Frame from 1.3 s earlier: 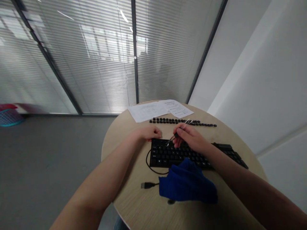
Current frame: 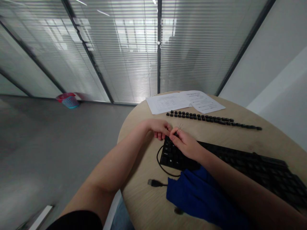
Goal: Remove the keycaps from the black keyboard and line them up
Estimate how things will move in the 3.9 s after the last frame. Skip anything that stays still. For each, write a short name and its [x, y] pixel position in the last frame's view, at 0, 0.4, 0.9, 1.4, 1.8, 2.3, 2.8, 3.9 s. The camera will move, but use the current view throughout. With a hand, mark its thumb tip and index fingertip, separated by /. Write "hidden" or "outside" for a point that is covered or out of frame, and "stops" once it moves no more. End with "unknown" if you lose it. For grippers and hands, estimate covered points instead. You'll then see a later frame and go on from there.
wire keycap puller with black handle: [175, 133] [173, 137] [175, 137] [176, 138] [186, 130] [185, 132] [184, 128] [186, 128]
wide black keycap: hidden hidden hidden hidden [173, 132] [176, 125] [164, 118] [161, 127]
left hand: [170, 139]/[168, 137] [169, 138]/[168, 138] [171, 138]/[167, 137] [172, 137]/[168, 136] [174, 128]/[167, 130] [175, 126]/[171, 127] [163, 118]/[162, 120] [161, 124]/[163, 123]
right hand: [170, 136]/[171, 138] [168, 140]/[170, 141] [170, 141]/[170, 142] [173, 139]/[172, 139] [181, 131]/[180, 132] [179, 131]/[178, 132] [180, 128]/[179, 129] [183, 127]/[181, 129]

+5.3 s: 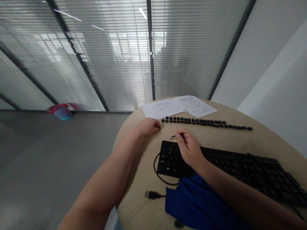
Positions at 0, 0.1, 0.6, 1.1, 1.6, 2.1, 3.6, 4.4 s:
wire keycap puller with black handle: [181, 135] [181, 134] [181, 135] [181, 135] [181, 135] [181, 134] [177, 139] [174, 142]
wide black keycap: [158, 128] [159, 128] [158, 127] [158, 127] [162, 124] stops
left hand: [158, 130]/[160, 129] [159, 129]/[160, 129] [157, 124]/[158, 125] [157, 128]/[159, 125] [160, 125]/[162, 121] [160, 125]/[162, 117] [167, 147]/[168, 144] [166, 146]/[168, 144]
right hand: [177, 135]/[176, 137] [177, 134]/[176, 137] [177, 134]/[176, 137] [177, 135]/[176, 137] [176, 135]/[175, 137] [177, 134]/[176, 136] [172, 140]/[172, 144] [168, 146]/[171, 148]

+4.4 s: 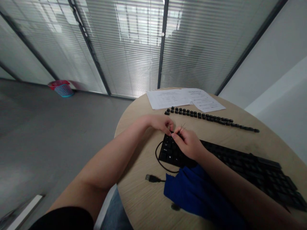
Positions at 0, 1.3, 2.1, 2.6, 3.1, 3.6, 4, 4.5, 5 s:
wire keycap puller with black handle: [178, 133] [180, 133] [182, 132] [185, 130] [188, 128] [184, 126] [190, 124] [194, 123] [194, 123]
small black keycap: hidden hidden hidden hidden [175, 127] [174, 124] [173, 118] [173, 122] [174, 123]
left hand: [169, 136]/[170, 134] [170, 137]/[170, 134] [170, 137]/[170, 133] [170, 136]/[170, 134] [175, 130]/[177, 129] [171, 127]/[176, 124] [171, 121]/[172, 115] [170, 123]/[173, 123] [173, 123]/[174, 123]

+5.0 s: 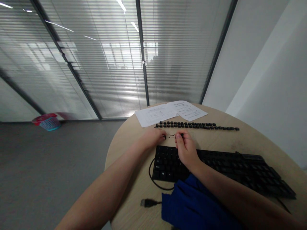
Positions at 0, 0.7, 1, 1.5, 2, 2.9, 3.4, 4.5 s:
wire keycap puller with black handle: [180, 135] [180, 135] [180, 135] [180, 136] [180, 136] [177, 142] [181, 145] [178, 150]
small black keycap: [165, 137] [164, 136] [161, 131] stops
left hand: [164, 138]/[166, 138] [164, 139]/[165, 136] [161, 133]/[162, 132] [161, 130]/[162, 129] [158, 127]/[158, 125] [171, 149]/[166, 148] [177, 147]/[169, 149] [175, 147]/[169, 149]
right hand: [177, 135]/[175, 136] [177, 135]/[175, 137] [177, 135]/[175, 136] [177, 136]/[175, 136] [179, 136]/[176, 136] [172, 146]/[174, 149] [176, 147]/[177, 151] [172, 154]/[174, 155]

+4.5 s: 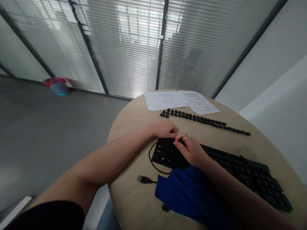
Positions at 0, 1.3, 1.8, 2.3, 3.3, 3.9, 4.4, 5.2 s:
wire keycap puller with black handle: [181, 139] [183, 142] [184, 142] [186, 139] [188, 134] [194, 132] stops
small black keycap: hidden hidden hidden hidden [172, 117] [171, 124] [171, 125] [170, 119]
left hand: [177, 136]/[170, 137] [179, 136]/[170, 137] [180, 136]/[171, 137] [178, 126]/[175, 130] [171, 121]/[173, 119] [170, 127]/[171, 126] [169, 126]/[171, 123] [169, 119]/[170, 118]

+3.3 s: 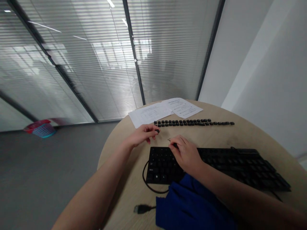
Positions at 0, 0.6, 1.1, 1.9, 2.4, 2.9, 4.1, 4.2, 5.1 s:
small black keycap: [157, 131] [160, 137] [160, 138] [159, 132] stops
left hand: [158, 135]/[160, 132] [160, 140]/[162, 139] [159, 140]/[161, 136] [159, 132]/[159, 131] [158, 131]/[159, 129] [159, 137]/[158, 140] [161, 136]/[160, 134] stops
right hand: [170, 144]/[170, 147] [175, 142]/[174, 143] stops

